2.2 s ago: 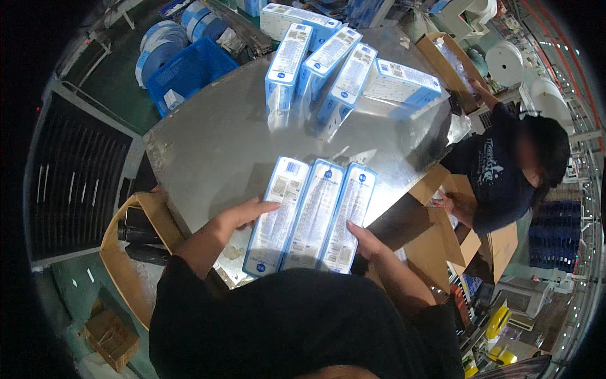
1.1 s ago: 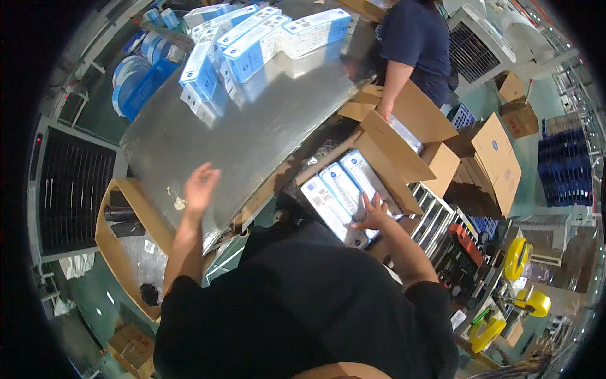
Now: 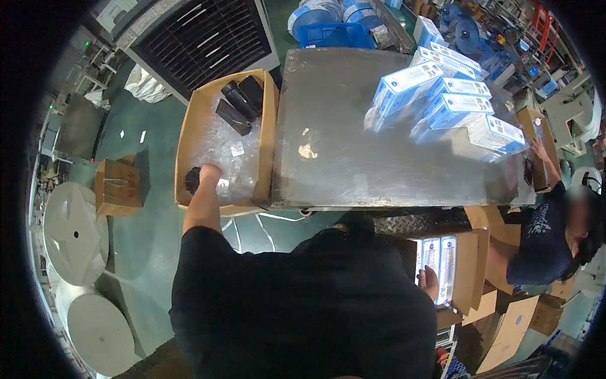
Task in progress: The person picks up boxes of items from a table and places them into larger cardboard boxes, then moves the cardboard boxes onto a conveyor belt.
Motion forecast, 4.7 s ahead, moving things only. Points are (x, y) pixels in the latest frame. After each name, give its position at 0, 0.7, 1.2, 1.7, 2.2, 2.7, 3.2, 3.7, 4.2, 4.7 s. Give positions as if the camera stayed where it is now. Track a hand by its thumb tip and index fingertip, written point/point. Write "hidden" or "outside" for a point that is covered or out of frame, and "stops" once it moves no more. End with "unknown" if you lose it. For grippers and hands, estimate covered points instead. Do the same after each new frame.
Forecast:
brown cardboard carton: (443, 273) (443, 273) (435, 277) (426, 276) (419, 273) (433, 345) (427, 375) outside outside hidden
brown cardboard carton: hidden hidden hidden hidden hidden hidden hidden (343, 344) (339, 335) (332, 372)
small clear plastic bag: (219, 183) (345, 152) (420, 285) hidden hidden hidden hidden hidden hidden hidden
left hand: (220, 168)/(215, 166) (337, 150)/(336, 149) (408, 242)/(418, 234) (396, 264)/(432, 263) (403, 246)/(426, 229) (408, 330)/(434, 317) (410, 365)/(435, 356) (377, 303)/(396, 298) (379, 254)/(396, 246) (385, 268)/(398, 264)
right hand: (421, 272)/(423, 268) (420, 266)/(414, 268) (427, 282)/(420, 287) (436, 304)/(437, 309) (407, 296)/(424, 297) (425, 342)/(436, 346) (372, 356)/(374, 367) (331, 344)/(333, 353) (328, 342)/(326, 343) outside

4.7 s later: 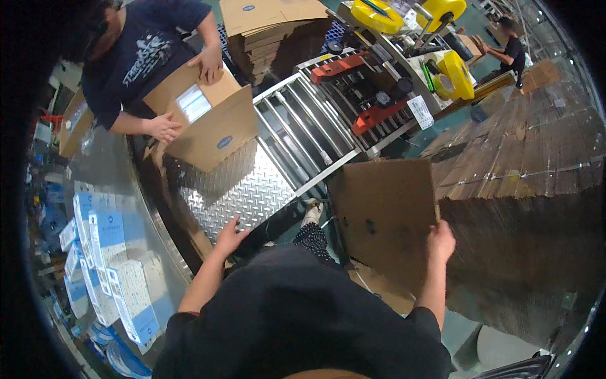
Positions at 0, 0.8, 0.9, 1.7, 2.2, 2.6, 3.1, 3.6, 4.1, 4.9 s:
brown cardboard carton: (386, 216) (243, 193) (240, 191) (248, 183) (247, 191) (245, 169) (234, 213) (220, 222) (223, 205) (223, 205)
three blue-and-white packs: hidden hidden hidden hidden hidden (113, 265) (113, 265) (114, 262) (117, 227) (169, 311)
left hand: (248, 232)/(237, 216) (186, 218)/(183, 219) (187, 207)/(185, 210) (261, 259)/(262, 222) (223, 218)/(208, 209) (177, 227)/(185, 217) (191, 240)/(171, 245) (128, 318)/(132, 325) (101, 225)/(88, 224) (175, 338)/(176, 327)
right hand: (433, 228)/(437, 225) (331, 161)/(333, 134) (292, 177)/(284, 152) (281, 217)/(275, 208) (284, 158)/(282, 142) (322, 148)/(313, 134) (275, 242)/(263, 235) (227, 255)/(214, 240) (137, 247)/(143, 219) (174, 297)/(174, 284)

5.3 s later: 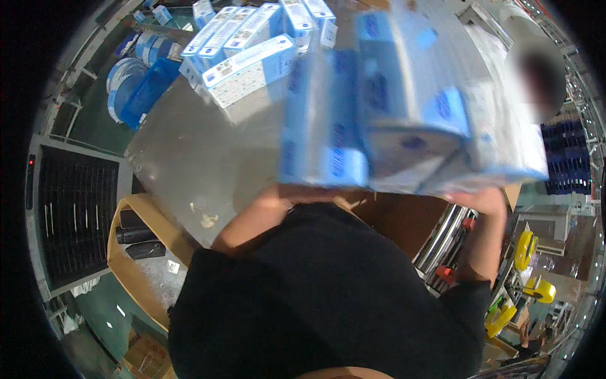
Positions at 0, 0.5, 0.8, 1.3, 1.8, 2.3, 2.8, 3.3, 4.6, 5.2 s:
brown cardboard carton: (393, 223) (393, 223) (393, 223) (393, 223) (393, 223) (393, 223) (393, 223) (393, 223) (393, 223) (390, 185)
three blue-and-white packs: (407, 118) (371, 197) (369, 194) (371, 183) (371, 183) (371, 183) hidden hidden hidden hidden
three blue-and-white packs: (244, 52) (244, 52) (244, 52) (261, 50) (274, 112) (293, 145) (407, 194) (385, 188) stops
small clear plastic bag: hidden hidden hidden hidden hidden hidden hidden hidden (303, 210) (382, 199)
left hand: (331, 205)/(330, 162) (307, 187)/(299, 173) (263, 194)/(255, 186) (255, 32)/(230, 36) (254, 107)/(241, 86) (248, 164)/(253, 143) (351, 208)/(349, 200) (174, 236)/(173, 238) (273, 218)/(274, 215) (349, 214)/(350, 201)
right hand: (444, 205)/(444, 179) (382, 191)/(394, 177) (369, 216)/(377, 188) (390, 160)/(398, 151) (297, 141)/(312, 130) (328, 170)/(326, 145) (444, 204)/(451, 175) (394, 206)/(401, 187) (318, 199)/(316, 211) (393, 193)/(390, 193)

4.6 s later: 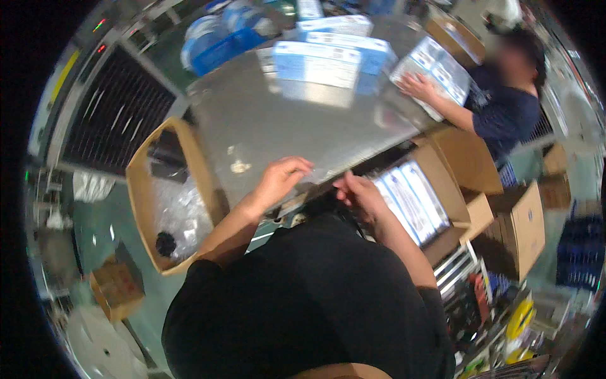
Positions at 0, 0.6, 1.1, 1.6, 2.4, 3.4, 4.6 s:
brown cardboard carton: (417, 204) (417, 201) (413, 210) (398, 208) (449, 274) (462, 304) hidden
brown cardboard carton: hidden hidden hidden hidden hidden (385, 324) (438, 325)
small clear plastic bag: (331, 180) (403, 218) (421, 227) hidden hidden hidden hidden
left hand: (302, 174)/(304, 171) (371, 203)/(376, 192) (372, 201)/(386, 167) (383, 192)/(395, 166) (435, 280)/(456, 258) (353, 233)/(358, 222) (411, 242)/(425, 226)
right hand: (349, 174)/(342, 186) (415, 216)/(412, 215) (429, 221)/(427, 227) (438, 219)/(457, 210) (457, 286)/(468, 286) (368, 327)/(373, 330) outside

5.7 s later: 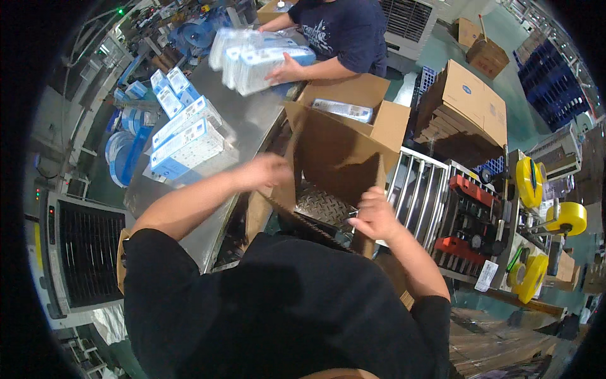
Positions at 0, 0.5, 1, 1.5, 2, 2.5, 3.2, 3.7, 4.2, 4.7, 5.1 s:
brown cardboard carton: (327, 189) (339, 206) (336, 190) (345, 190) (344, 184) (341, 167) stops
three blue-and-white packs: (187, 137) (187, 137) (187, 137) (187, 137) (185, 137) (194, 137) (194, 177) (251, 108) (315, 156) (309, 149) (309, 146)
left hand: (289, 177)/(286, 166) (316, 217)/(318, 190) (271, 155)/(281, 162) (288, 167)/(277, 153) (203, 125)/(197, 107) (189, 133)/(185, 120) (174, 191)/(184, 188) (238, 189)/(244, 169) (193, 207)/(190, 199) (199, 311)/(196, 313) (199, 311)/(194, 307)
right hand: (350, 223)/(368, 223) (378, 211)/(379, 197) (391, 232)/(393, 222) (323, 227)/(316, 214) (258, 200)/(256, 195) (219, 143)/(229, 145) (218, 178)/(227, 164) (347, 158)/(343, 129) (322, 176)/(332, 158) (321, 172)/(329, 143) (330, 168)/(329, 137)

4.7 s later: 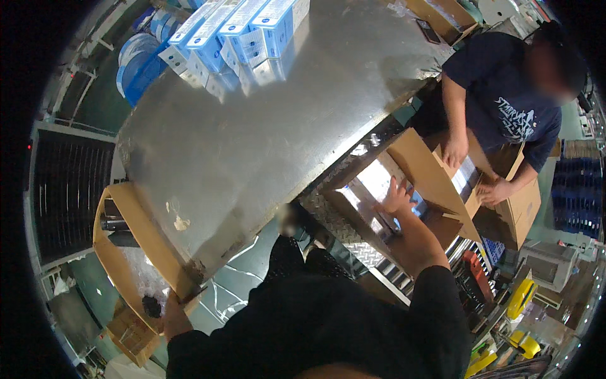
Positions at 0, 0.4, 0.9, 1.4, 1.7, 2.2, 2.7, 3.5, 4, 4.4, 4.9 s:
brown cardboard carton: (393, 204) (393, 204) (386, 199) (378, 212) (379, 213) (368, 218) (368, 218) (368, 218) (368, 218) (368, 209) (365, 207)
three blue-and-white packs: (383, 192) (385, 187) (374, 198) (368, 206) (361, 215) (361, 215) (361, 215) (361, 215) (361, 215) hidden hidden
three blue-and-white packs: (216, 36) (216, 36) (216, 36) (216, 36) (216, 36) (240, 38) (285, 43) (269, 150) (402, 104) (370, 213) (375, 228)
left hand: (179, 282)/(175, 281) (179, 282)/(174, 276) (146, 236)/(152, 235) (365, 207)/(363, 194) (353, 220)/(359, 199) (203, 45)/(190, 28) (261, 50)/(238, 39) (227, 149)/(237, 151) (311, 199)/(314, 158) (309, 212)/(312, 216) (307, 223)/(342, 205)
right hand: (375, 208)/(395, 178) (383, 205)/(396, 170) (391, 187)/(393, 176) (374, 195)/(384, 191) (350, 200)/(357, 190) (390, 171)/(392, 170) (288, 57)/(309, 43) (296, 148)/(288, 162) (442, 226)/(449, 169) (385, 248)/(402, 218) (369, 251)/(376, 240)

